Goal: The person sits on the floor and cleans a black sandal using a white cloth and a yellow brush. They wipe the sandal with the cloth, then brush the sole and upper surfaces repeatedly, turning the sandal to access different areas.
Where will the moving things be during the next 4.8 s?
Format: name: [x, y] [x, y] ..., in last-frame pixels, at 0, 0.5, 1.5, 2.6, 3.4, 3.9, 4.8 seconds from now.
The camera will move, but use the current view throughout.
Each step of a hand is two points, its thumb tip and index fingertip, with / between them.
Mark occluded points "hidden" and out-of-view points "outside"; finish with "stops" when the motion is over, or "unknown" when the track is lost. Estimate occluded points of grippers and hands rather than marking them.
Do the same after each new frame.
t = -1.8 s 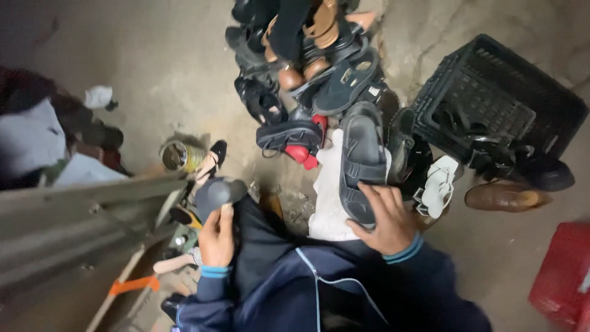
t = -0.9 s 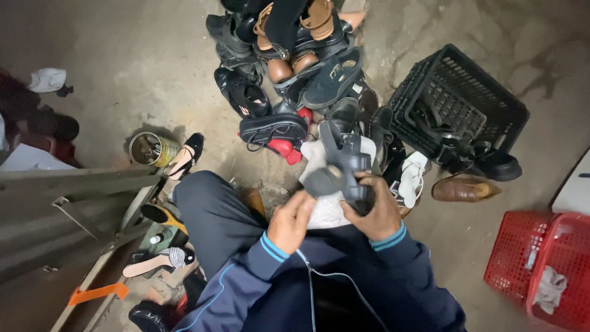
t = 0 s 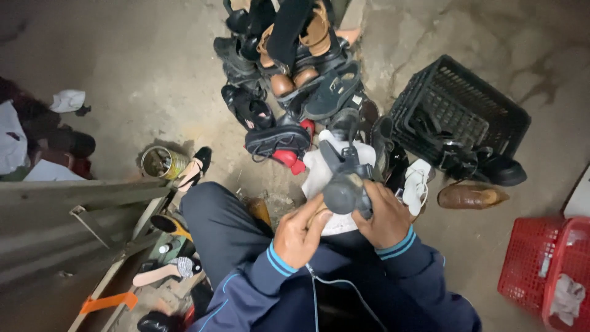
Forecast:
black strap sandal: [350, 166] [352, 180] [362, 192] [358, 180] [356, 173] [344, 160] [348, 166]
rubber mallet with wooden handle: [340, 196] [317, 174] [305, 157] [324, 170] [333, 174] [347, 191] [345, 196]
left hand: [328, 213]/[329, 191] [310, 191]/[312, 179] [299, 175]/[306, 171] [310, 191]/[319, 177] [321, 192]/[330, 192] [333, 210]/[337, 189] [331, 209]/[334, 189]
right hand: [356, 212]/[360, 183] [360, 212]/[363, 184] [371, 223]/[378, 197] [358, 206]/[363, 178] [356, 195]/[372, 169] [361, 197]/[372, 173] [364, 204]/[376, 179]

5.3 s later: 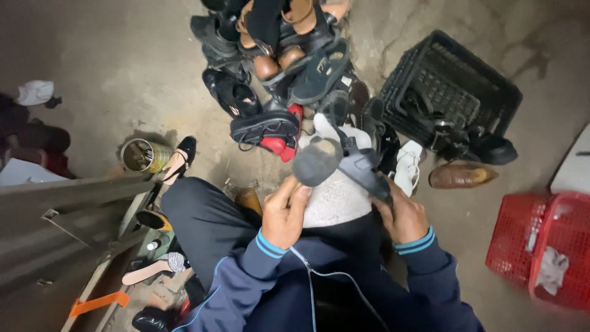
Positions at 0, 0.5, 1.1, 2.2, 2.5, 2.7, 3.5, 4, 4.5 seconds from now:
black strap sandal: [361, 170] [347, 158] [349, 156] [513, 168] [429, 163] [355, 157] [344, 158] [364, 171] [341, 172]
rubber mallet with wooden handle: [314, 165] [323, 161] [304, 155] [424, 254] [372, 236] [296, 205] [316, 214] [335, 196] [323, 179]
left hand: [304, 189]/[305, 171] [315, 179]/[312, 161] [296, 176]/[305, 173] [392, 251]/[392, 244] [356, 250]/[362, 221] [287, 227]/[284, 207] [304, 231]/[291, 245] [325, 215]/[325, 190] [316, 199]/[309, 180]
right hand: [373, 198]/[382, 174] [337, 176]/[350, 144] [343, 167]/[354, 149] [503, 194]/[538, 183] [427, 193]/[450, 178] [359, 179]/[368, 157] [352, 182]/[358, 168] [369, 200]/[378, 183] [340, 190]/[349, 178]

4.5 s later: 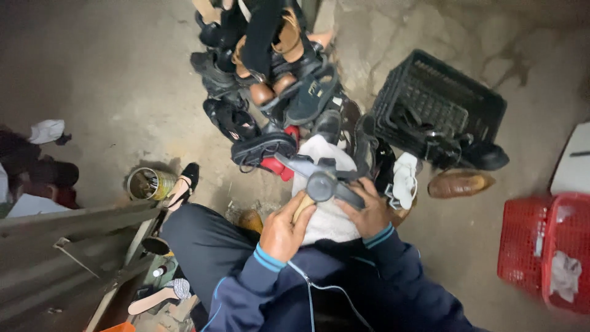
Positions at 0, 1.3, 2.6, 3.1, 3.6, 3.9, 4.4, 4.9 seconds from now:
black strap sandal: [337, 183] [317, 168] [340, 181] [346, 183] [352, 186] [353, 184] [357, 191] [360, 208]
rubber mallet with wooden handle: [318, 189] [323, 203] [309, 183] [300, 183] [304, 175] [295, 173] [300, 178] [311, 177]
left hand: [313, 208]/[305, 191] [317, 218]/[310, 198] [304, 203]/[300, 183] [294, 203]/[295, 184] [297, 194]/[303, 204] [287, 191]/[295, 195] [294, 194]/[302, 198] [323, 204]/[312, 195]
right hand: [337, 201]/[346, 188] [346, 203]/[352, 194] [323, 198]/[345, 169] [340, 195]/[356, 182] [351, 198]/[363, 182] [353, 197]/[358, 176] [357, 199]/[363, 186] [356, 230]/[367, 211]

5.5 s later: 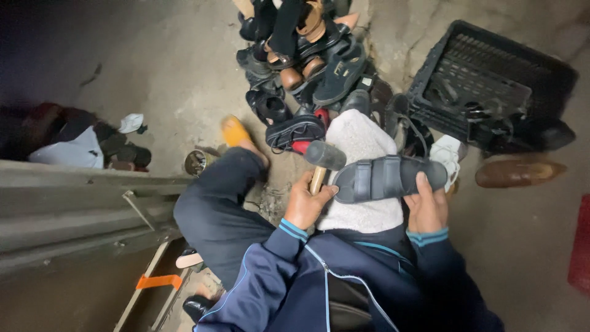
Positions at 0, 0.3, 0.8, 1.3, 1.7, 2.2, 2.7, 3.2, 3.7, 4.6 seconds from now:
black strap sandal: [387, 178] [398, 171] [391, 137] [388, 131] [380, 128] [378, 138] [370, 140] [359, 136] [371, 140] [377, 147]
rubber mallet with wooden handle: [324, 160] [312, 150] [330, 155] [330, 147] [313, 194] [328, 156] [329, 149] [329, 147] [306, 146] [307, 138]
left hand: [335, 186]/[325, 178] [305, 170]/[306, 183] [322, 167]/[324, 152] [325, 157]/[323, 147] [309, 207]/[299, 182] [320, 169]/[322, 158] [320, 162]/[319, 148] [320, 161]/[318, 147] [302, 158]/[305, 144] [303, 151]/[307, 157]
right hand: [420, 172]/[424, 164] [433, 154]/[440, 151] [424, 111]/[431, 104] [414, 99]/[423, 93] [408, 102]/[413, 96] [408, 123]/[422, 115] [388, 122]/[400, 118] [374, 115]/[383, 113] [399, 122]/[411, 114] [412, 142]/[419, 143]

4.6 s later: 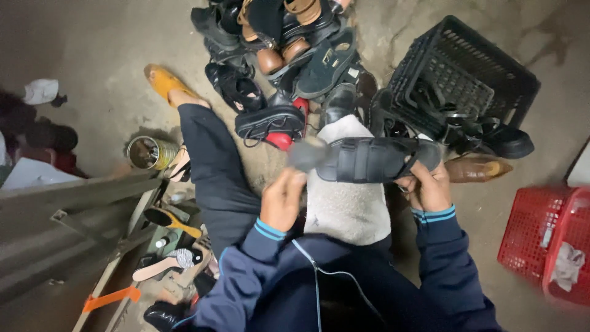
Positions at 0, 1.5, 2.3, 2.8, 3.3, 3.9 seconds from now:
black strap sandal: [373, 160] [330, 162] [379, 175] [382, 175] [394, 168] [357, 146]
rubber mallet with wooden handle: [307, 157] [344, 185] [298, 151] [269, 145] [298, 143] [183, 215]
left hand: [303, 174]/[306, 178] [335, 201]/[333, 179] [290, 173]/[296, 183] [266, 164]/[280, 155] [293, 172]/[299, 160] [184, 231]/[185, 224]
right hand: [411, 159]/[418, 161] [367, 179]/[365, 159] [400, 182]/[407, 172] [411, 185]/[416, 176] [422, 187]/[431, 175] [382, 171]/[380, 161]

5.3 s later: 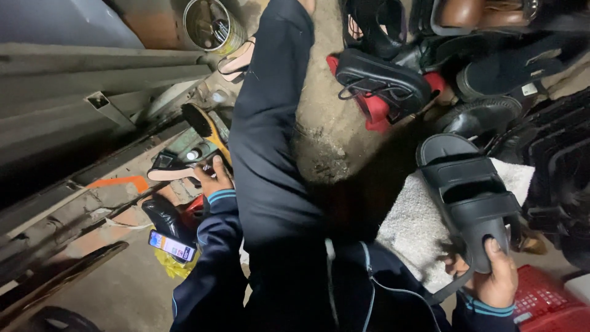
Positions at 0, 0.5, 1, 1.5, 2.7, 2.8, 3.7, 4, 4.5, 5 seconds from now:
black strap sandal: [466, 198] [465, 202] [473, 204] [500, 245] [512, 249] [512, 253] [518, 243] [526, 267] [552, 254] outside
yellow shoe brush: [206, 129] [209, 132] [210, 128] [424, 177] [480, 195] [487, 234] [499, 281] [471, 280] [480, 250] [477, 260]
left hand: [215, 159]/[205, 162] [229, 150]/[218, 159] [222, 162]/[212, 159] [424, 218]/[418, 160] [465, 225]/[486, 203] [465, 258]/[493, 242] [474, 306]/[501, 285] [449, 303]/[461, 273] [453, 281]/[479, 253] [440, 287]/[468, 266]
right hand: [490, 241]/[467, 237] [489, 245]/[460, 258] [494, 250]/[491, 243] [530, 285]/[533, 256] [529, 285]/[544, 261] [530, 286]/[544, 262] [508, 292]/[533, 266] [531, 306]/[519, 283] [522, 299]/[556, 273] [575, 302]/outside

